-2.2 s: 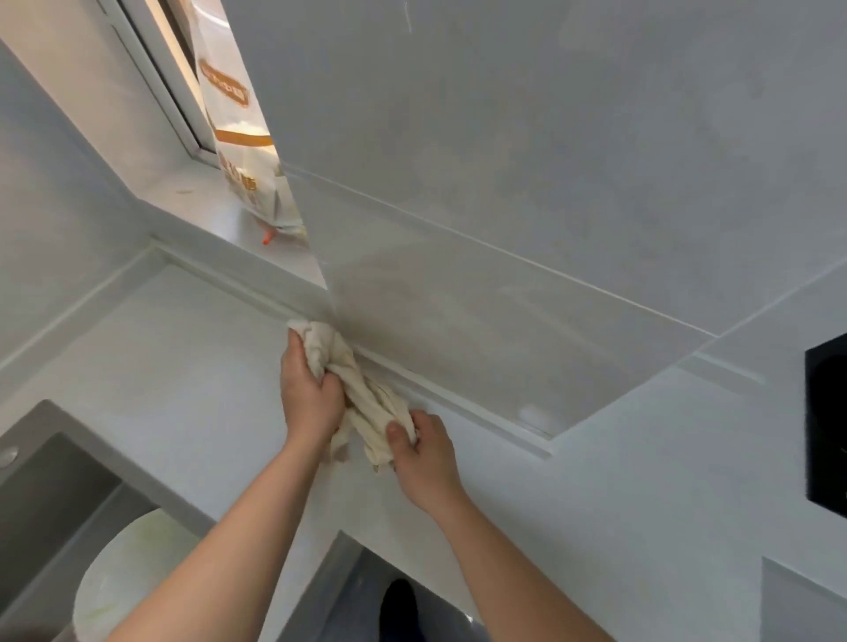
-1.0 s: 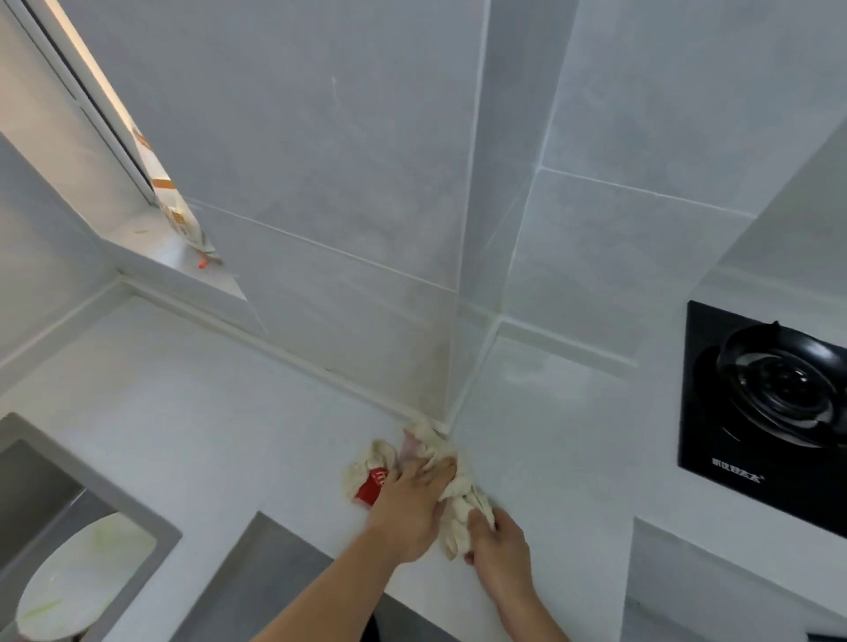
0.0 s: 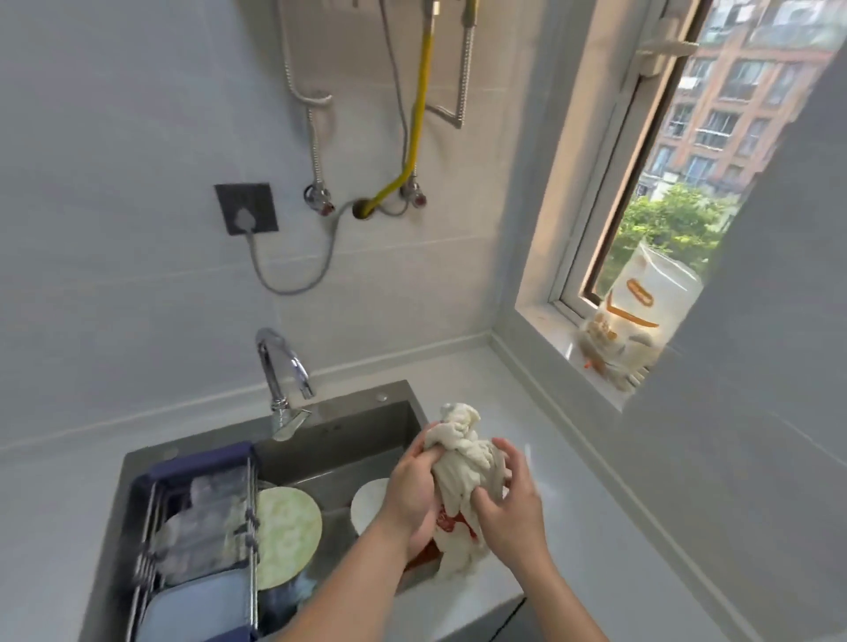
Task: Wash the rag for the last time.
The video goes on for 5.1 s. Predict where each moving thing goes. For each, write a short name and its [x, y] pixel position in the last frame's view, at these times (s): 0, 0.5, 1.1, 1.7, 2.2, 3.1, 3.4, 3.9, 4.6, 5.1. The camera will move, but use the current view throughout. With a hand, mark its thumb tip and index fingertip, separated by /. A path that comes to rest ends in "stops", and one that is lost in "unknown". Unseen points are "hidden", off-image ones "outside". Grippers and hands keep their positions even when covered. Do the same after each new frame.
cream rag with red label: [462, 479] [345, 449] [336, 426] [318, 437] [343, 441] [319, 452] [323, 454] [325, 459] [314, 448] [326, 441]
left hand: [448, 446]/[468, 431] [309, 454]/[325, 434] [313, 435]/[307, 407] [302, 422]/[315, 419] [311, 410]/[322, 410] [309, 426]/[336, 438] [312, 436]/[297, 438] [318, 408]/[329, 422] [303, 420]/[323, 447] [313, 432]/[309, 414]
right hand: [475, 492]/[486, 440] [367, 440]/[366, 422] [354, 425]/[355, 413] [330, 444]/[328, 435] [346, 446]/[337, 443] [320, 410]/[324, 450] [327, 419]/[328, 439] [323, 421]/[323, 431] [321, 408]/[321, 430] [335, 414]/[330, 427]

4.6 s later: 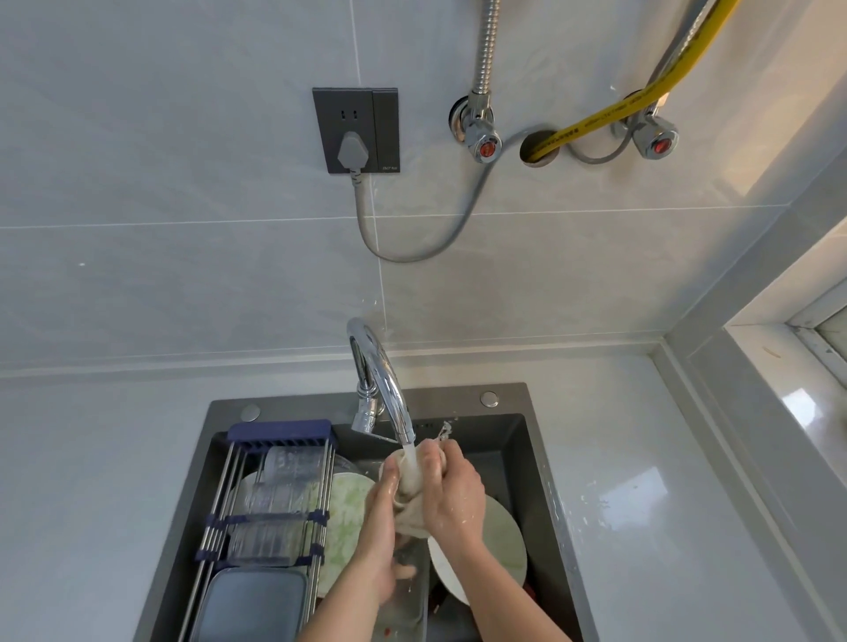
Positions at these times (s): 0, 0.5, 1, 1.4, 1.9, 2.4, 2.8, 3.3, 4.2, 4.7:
cream rag with red label: [409, 495] [426, 486] [428, 464] [419, 506] [419, 495] [424, 503] [419, 483] [415, 508] [469, 500] [468, 486]
left hand: [402, 455]/[420, 484] [411, 470]/[409, 438] [411, 437]/[418, 454] [405, 453]/[420, 469] [407, 454]/[410, 459] [418, 477]/[421, 457] [403, 452]/[412, 465] [401, 471]/[409, 486] [446, 478]/[467, 476] [476, 455]/[473, 464]
right hand: [427, 443]/[422, 470] [444, 455]/[433, 459] [420, 440]/[426, 459] [426, 459]/[427, 492] [421, 456]/[434, 478] [451, 468]/[456, 465] [407, 466]/[405, 483] [417, 471]/[425, 499] [497, 452]/[484, 459] [530, 431]/[513, 454]

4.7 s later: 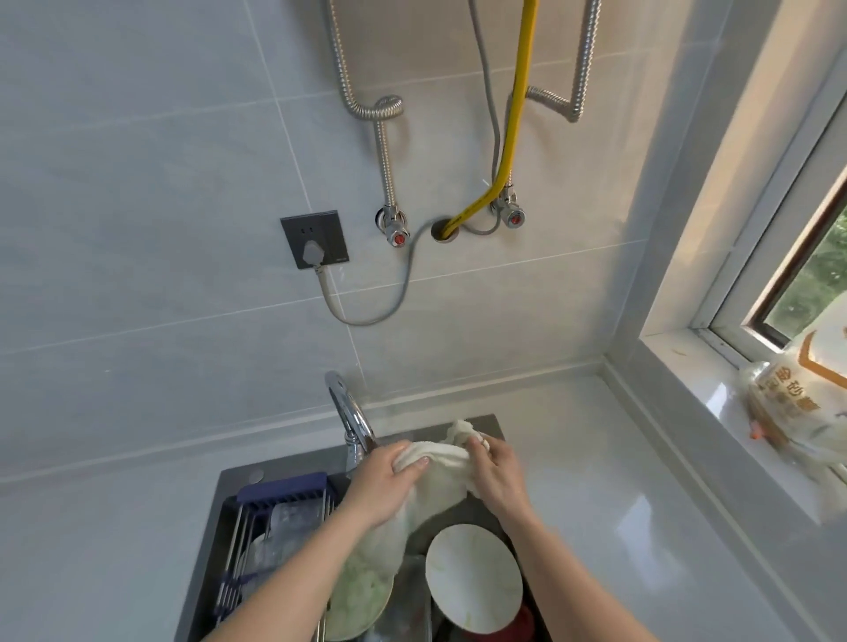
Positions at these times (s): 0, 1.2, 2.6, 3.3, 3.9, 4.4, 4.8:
cream rag with red label: [426, 487] [413, 466] [440, 474] [459, 453] [436, 476] [415, 502] [424, 493]
left hand: [426, 458]/[426, 467] [387, 385]/[397, 384] [439, 533]/[412, 479] [446, 511]/[435, 491] [431, 528]/[437, 524] [425, 484]/[451, 514] [434, 513]/[455, 501]
right hand: [473, 438]/[462, 458] [453, 467]/[483, 476] [471, 428]/[451, 420] [495, 433]/[468, 422] [485, 453]/[487, 419] [395, 575]/[407, 484] [466, 536]/[462, 449]

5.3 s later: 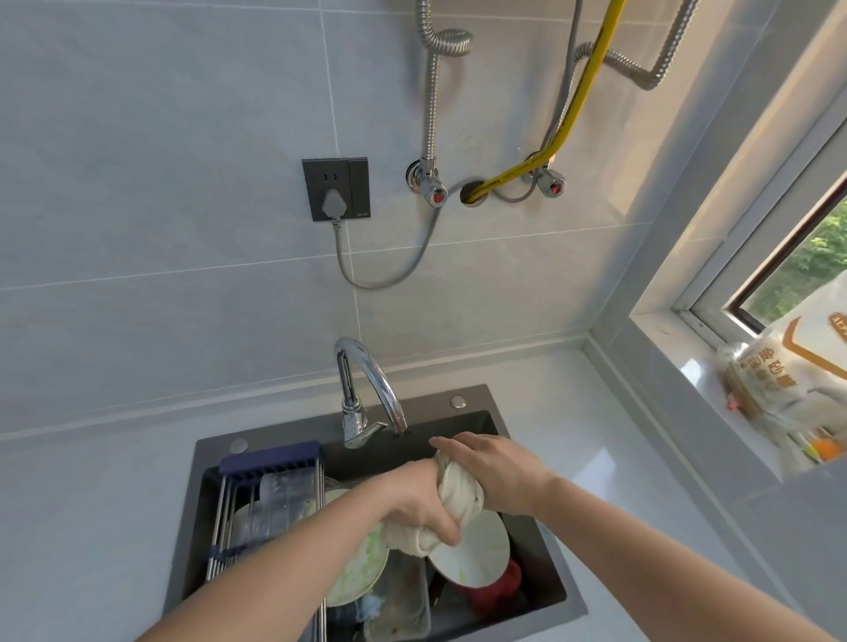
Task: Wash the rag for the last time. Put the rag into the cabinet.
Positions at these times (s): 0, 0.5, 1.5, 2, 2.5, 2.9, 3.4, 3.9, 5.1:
cream rag with red label: [450, 500] [442, 511] [446, 478] [451, 488] [453, 487] [462, 444] [463, 463] [459, 463] [782, 604]
left hand: [457, 541]/[457, 492] [426, 528]/[429, 490] [461, 493]/[470, 485] [456, 525]/[444, 506] [448, 507]/[441, 470] [483, 466]/[471, 446] [484, 507]/[468, 496] [466, 497]/[454, 479] [753, 632]/[776, 544]
right hand: [457, 492]/[433, 435] [463, 529]/[455, 494] [488, 500]/[460, 425] [478, 477]/[453, 449] [476, 496]/[465, 474] [490, 474]/[472, 416] [474, 438]/[449, 414] [487, 445]/[479, 443] outside

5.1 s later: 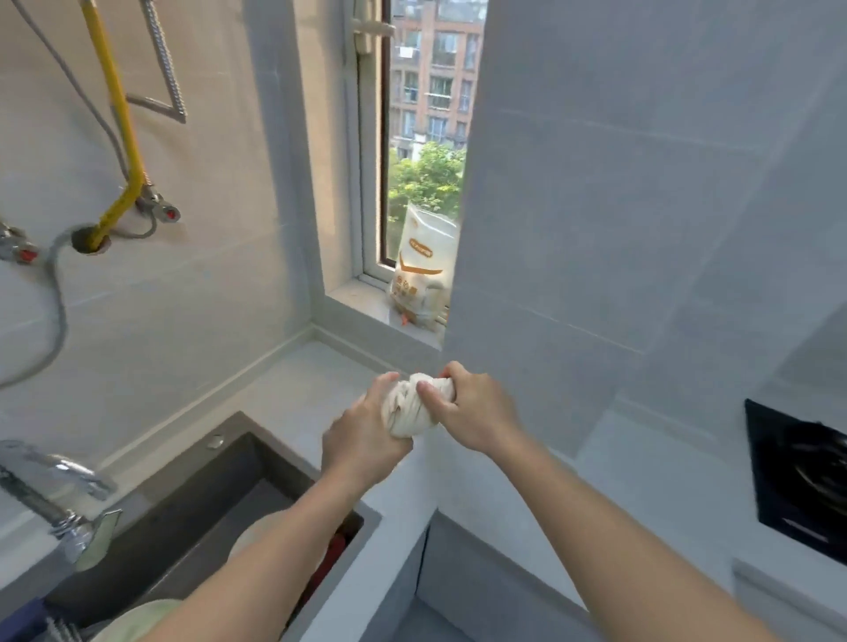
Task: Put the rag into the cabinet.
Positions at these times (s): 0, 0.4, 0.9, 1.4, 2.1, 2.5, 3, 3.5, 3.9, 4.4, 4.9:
cream rag with red label: [412, 405] [772, 495] outside outside hidden hidden hidden hidden hidden hidden hidden
left hand: [411, 432]/[397, 376] [773, 534]/[783, 459] outside outside unknown
right hand: [423, 381]/[443, 391] [834, 493]/[830, 498] outside outside unknown

